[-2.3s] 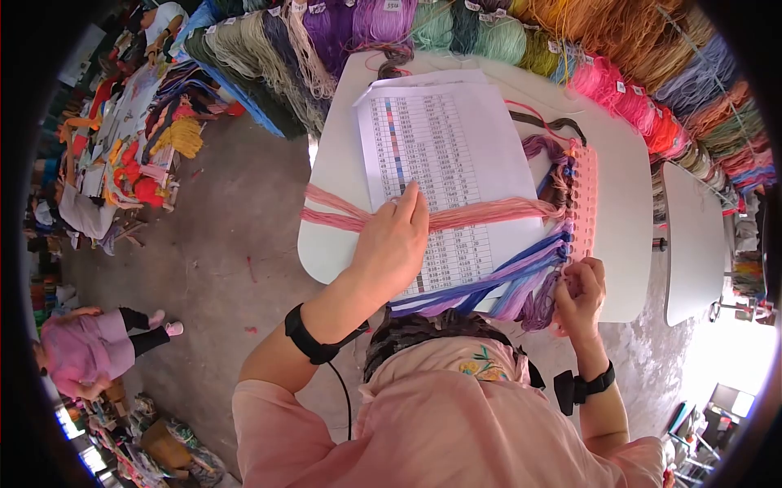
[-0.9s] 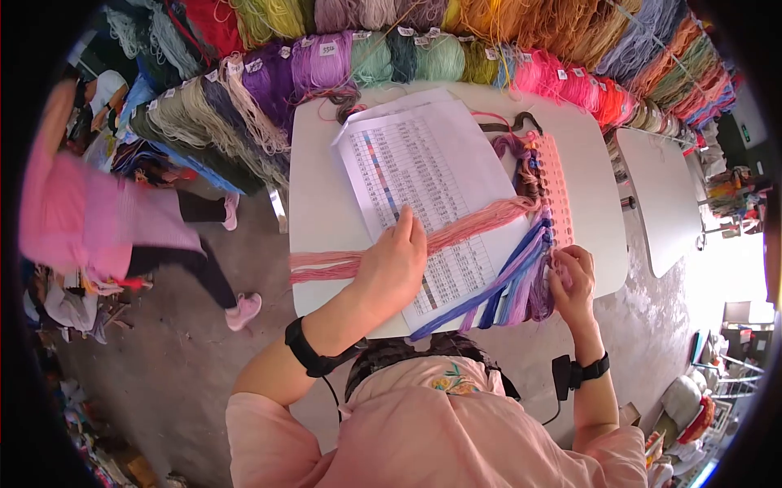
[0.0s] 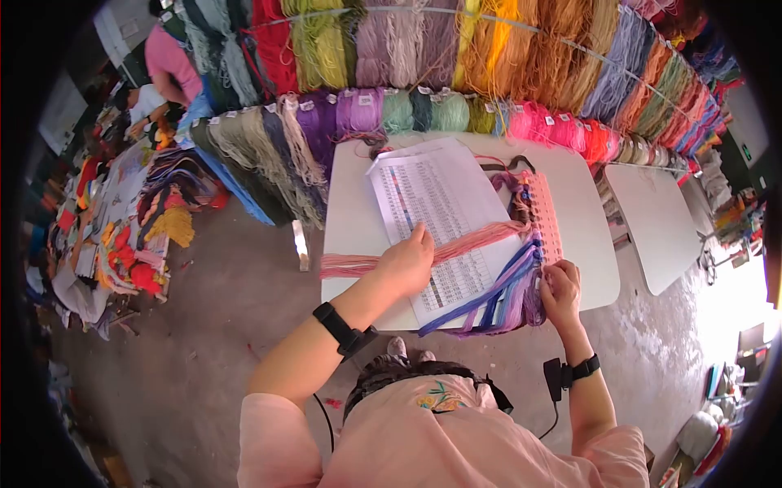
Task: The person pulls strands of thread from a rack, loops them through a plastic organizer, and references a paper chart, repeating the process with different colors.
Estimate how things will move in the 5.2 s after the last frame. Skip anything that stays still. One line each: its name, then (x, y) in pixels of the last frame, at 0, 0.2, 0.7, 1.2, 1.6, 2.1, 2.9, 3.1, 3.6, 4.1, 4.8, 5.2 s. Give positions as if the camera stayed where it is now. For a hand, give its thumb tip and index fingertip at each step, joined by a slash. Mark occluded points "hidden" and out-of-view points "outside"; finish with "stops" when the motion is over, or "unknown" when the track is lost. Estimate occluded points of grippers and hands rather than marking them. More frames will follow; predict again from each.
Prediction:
pink plastic thread organizer: (545, 226) (550, 228) (561, 231) (571, 237) (573, 234) (549, 247) (436, 65) stops
left hand: (422, 263)/(422, 234) (425, 263)/(422, 234) (425, 267)/(426, 233) (426, 271)/(425, 237) (427, 275)/(426, 251) (298, 234)/(314, 206) (152, 15)/(162, 3) (154, 7)/outside unknown

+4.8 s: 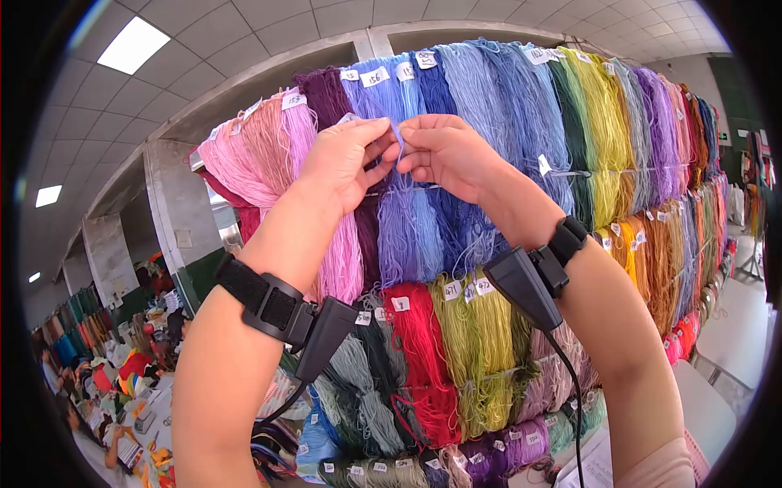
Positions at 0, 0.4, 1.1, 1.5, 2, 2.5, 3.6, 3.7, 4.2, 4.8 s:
periwinkle blue thread strands: (398, 138) (389, 136) (386, 138) (386, 141) (401, 125) (379, 128) outside outside hidden hidden
left hand: (387, 120)/(383, 124) (377, 119)/(375, 125) (372, 124)/(371, 130) (370, 126)/(372, 131) (350, 192)/(348, 187) (348, 128)/(357, 132) outside outside unknown
right hand: (407, 126)/(398, 137) (401, 126)/(393, 136) (399, 129)/(392, 139) (395, 133)/(392, 141) (409, 135)/(401, 142) (383, 135)/(372, 138) (437, 399)/(429, 396) outside/(372, 487) unknown

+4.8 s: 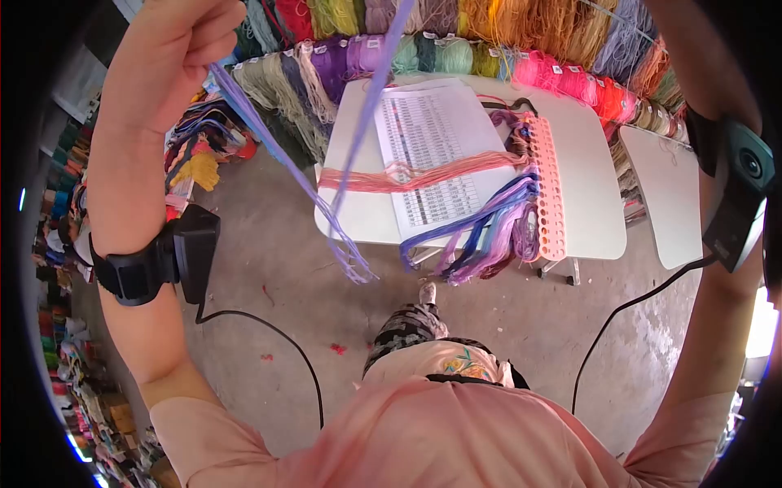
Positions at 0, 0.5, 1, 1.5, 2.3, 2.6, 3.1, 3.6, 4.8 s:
pink plastic thread organizer: (546, 185) (546, 185) (546, 185) (546, 185) (573, 165) (572, 164) (565, 165) (552, 163) (553, 161)
periwinkle blue thread strands: (385, 67) (517, 68) (608, 96) (611, 168) (587, 203) (587, 200) (588, 209) (557, 226) (526, 226)
left hand: outside (455, 41)/(465, 60) (509, 145)/(505, 153) (545, 216)/(542, 217) (571, 206)/(574, 210) (572, 204)/(574, 208) (550, 203)/(551, 210) (563, 216)/(558, 221) (435, 177)/(426, 157)

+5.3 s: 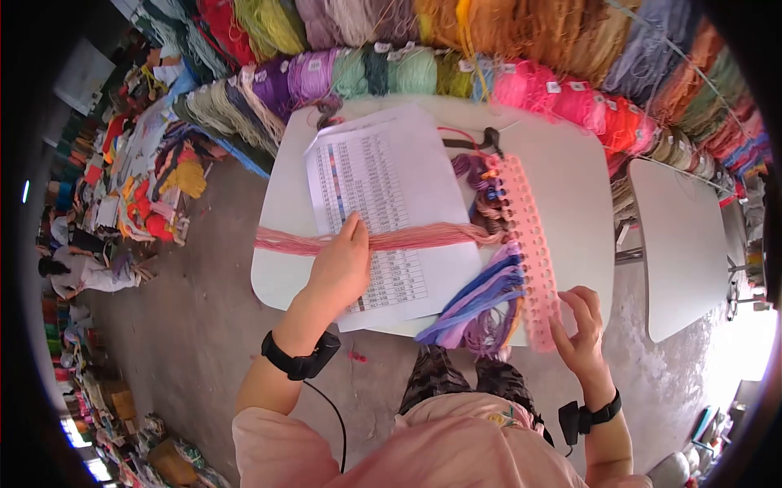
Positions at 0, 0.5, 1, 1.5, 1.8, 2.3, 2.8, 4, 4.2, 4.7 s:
left hand: (367, 251)/(359, 224) (528, 345)/(512, 324) unknown
right hand: (557, 321)/(563, 296) (670, 397)/(674, 388) (723, 349)/(724, 344) (765, 247)/(763, 245) unknown

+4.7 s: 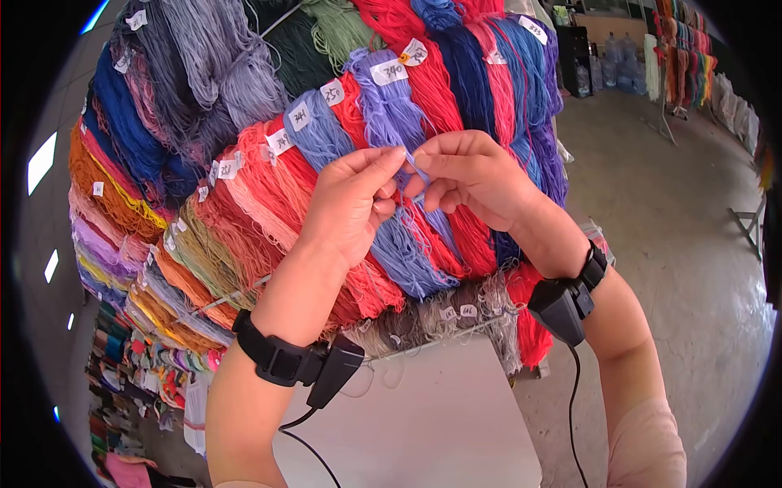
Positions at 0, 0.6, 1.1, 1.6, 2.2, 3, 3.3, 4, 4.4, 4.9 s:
lavender blue thread strands: (409, 159) (407, 165) (432, 146) (432, 147) (443, 161) (401, 188) (366, 152) outside hidden outside
left hand: (394, 151)/(400, 158) (385, 152)/(394, 164) (379, 157)/(389, 162) (370, 179)/(381, 179) (400, 184)/(407, 179) (374, 174)/(387, 171) (374, 185)/(387, 187) outside unknown
right hand: (424, 154)/(415, 166) (421, 156)/(409, 169) (432, 157)/(423, 163) (424, 175)/(413, 160) (440, 182)/(439, 177) (410, 213)/(395, 208) (384, 166)/(361, 154) (218, 363)/(196, 340) unknown

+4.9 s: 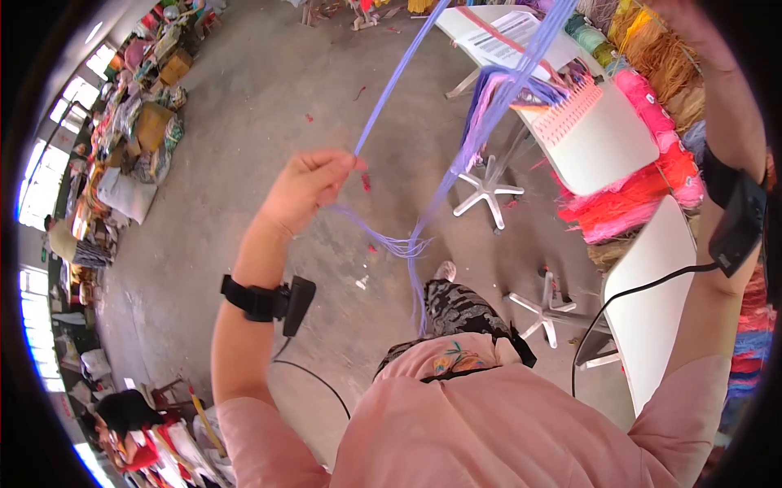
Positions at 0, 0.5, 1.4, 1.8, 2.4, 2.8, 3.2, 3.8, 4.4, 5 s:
pink plastic thread organizer: (567, 112) (567, 112) (571, 113) (571, 102) (568, 98) (568, 98) (565, 101) (568, 101) (568, 93) (571, 99)
lavender blue thread strands: (409, 55) outside (595, 150) (586, 140) (580, 133) (582, 140) (577, 132) (475, 79) (515, 72) (515, 72)
left hand: (347, 159)/(357, 166) (413, 63)/(414, 70) (547, 99)/(549, 111) (557, 92)/(556, 98) (558, 96)/(558, 100) (536, 76)/(538, 81) (539, 69)/(544, 79) (417, 16)/(414, 20) (491, 18)/(497, 15) (491, 31)/(505, 26)

